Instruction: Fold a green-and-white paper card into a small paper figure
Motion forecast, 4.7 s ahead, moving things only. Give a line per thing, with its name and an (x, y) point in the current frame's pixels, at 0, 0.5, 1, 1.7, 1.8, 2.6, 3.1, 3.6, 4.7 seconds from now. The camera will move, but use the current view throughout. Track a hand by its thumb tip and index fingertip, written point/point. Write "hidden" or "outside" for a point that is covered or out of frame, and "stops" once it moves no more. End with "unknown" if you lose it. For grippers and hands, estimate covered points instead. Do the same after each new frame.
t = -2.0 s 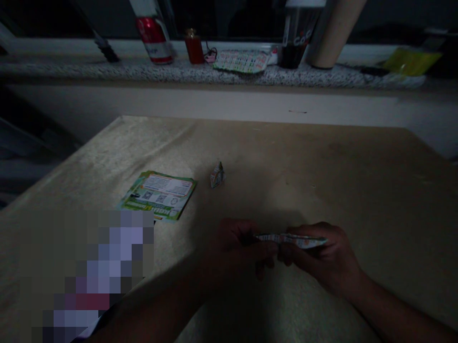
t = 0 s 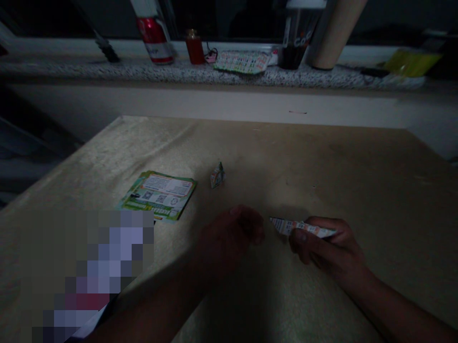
small folded paper figure: (301, 228) (284, 232) (278, 243) (277, 248) (276, 248) (274, 243) (262, 225) (250, 219) (225, 167)
left hand: (245, 207)/(260, 222) (278, 237)/(278, 243) (277, 242)/(277, 250) (273, 246)/(274, 250) (274, 244)/(274, 249) (273, 242)/(271, 246) (256, 214)/(253, 209) (246, 210)/(250, 192) (218, 165)/(216, 167)
right hand: (293, 231)/(302, 256) (279, 240)/(283, 253) (279, 247)/(282, 260) (277, 257)/(277, 255) (277, 253)/(278, 257) (286, 234)/(286, 255) (277, 238)/(271, 237) (255, 219)/(263, 239) (224, 168)/(231, 170)

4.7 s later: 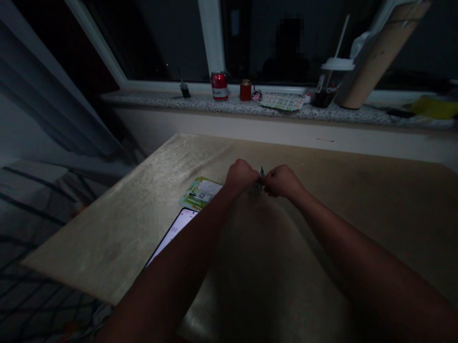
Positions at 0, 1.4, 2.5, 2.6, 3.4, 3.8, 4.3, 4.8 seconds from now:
green-and-white paper card: (205, 193) (205, 193) (221, 198) (222, 198) (268, 199) (311, 232) (312, 245) (311, 244)
left hand: (255, 177)/(253, 179) (257, 181)/(252, 177) (220, 186)/(218, 193) (221, 186)/(218, 193) (264, 184)/(257, 194) (284, 221)/(283, 211) (287, 234)/(287, 212) (289, 238)/(286, 235)
right hand: (258, 180)/(263, 183) (255, 191)/(257, 189) (230, 212)/(229, 214) (230, 211)/(232, 213) (291, 193)/(295, 197) (341, 217)/(338, 217) (335, 230)/(335, 233) (340, 242)/(330, 234)

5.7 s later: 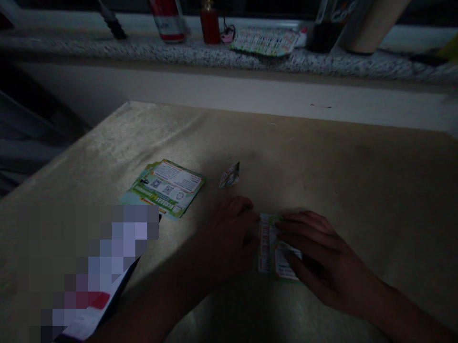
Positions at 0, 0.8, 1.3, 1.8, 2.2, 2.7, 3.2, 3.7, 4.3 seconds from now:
left hand: (253, 239)/(260, 223) (248, 251)/(260, 221) (249, 248)/(260, 219) stops
right hand: (291, 257)/(276, 237) (282, 257)/(270, 238) (279, 262)/(268, 237) (280, 259)/(263, 238) stops

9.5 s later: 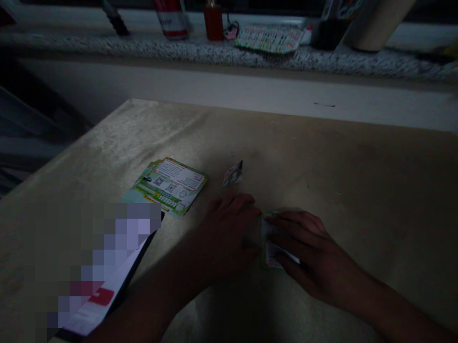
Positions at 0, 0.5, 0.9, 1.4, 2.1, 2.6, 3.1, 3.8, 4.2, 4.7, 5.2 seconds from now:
left hand: (252, 245)/(262, 216) (258, 247)/(267, 219) (264, 240)/(265, 242) (263, 236)/(265, 242) (260, 236)/(258, 242) (262, 235)/(261, 239) stops
right hand: (280, 257)/(265, 238) (281, 256)/(264, 238) (279, 257)/(263, 234) (279, 255)/(262, 231) (277, 227)/(278, 232) (280, 230)/(285, 236) (295, 234)/(297, 238) (307, 232)/(313, 241) (296, 231)/(295, 217) (291, 236)/(279, 173) (289, 227)/(281, 175)

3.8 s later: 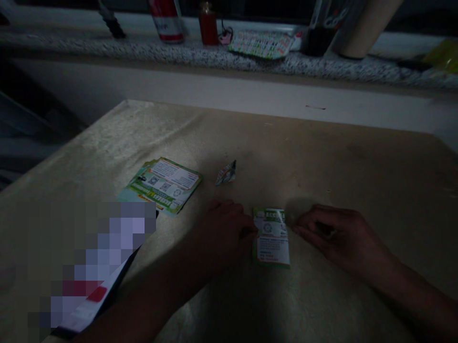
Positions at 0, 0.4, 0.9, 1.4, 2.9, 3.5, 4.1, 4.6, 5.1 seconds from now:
green-and-white paper card: (271, 236) (272, 236) (272, 236) (271, 236) (271, 236) (270, 236) (273, 234) (275, 230) (288, 230)
left hand: (255, 234)/(253, 236) (255, 235)/(254, 236) (254, 232)/(253, 237) (254, 233)/(253, 236) (253, 234)/(254, 234) (253, 232)/(253, 236) (263, 257)/(259, 238) (271, 256)/(271, 251) (267, 246)/(276, 239)
right hand: (297, 228)/(302, 237) (287, 228)/(286, 215) (283, 233)/(272, 173) (281, 225)/(274, 175) (286, 225)/(281, 221) (289, 242)/(282, 221) (295, 276)/(285, 221) (294, 259)/(286, 224) (309, 235)/(303, 230)

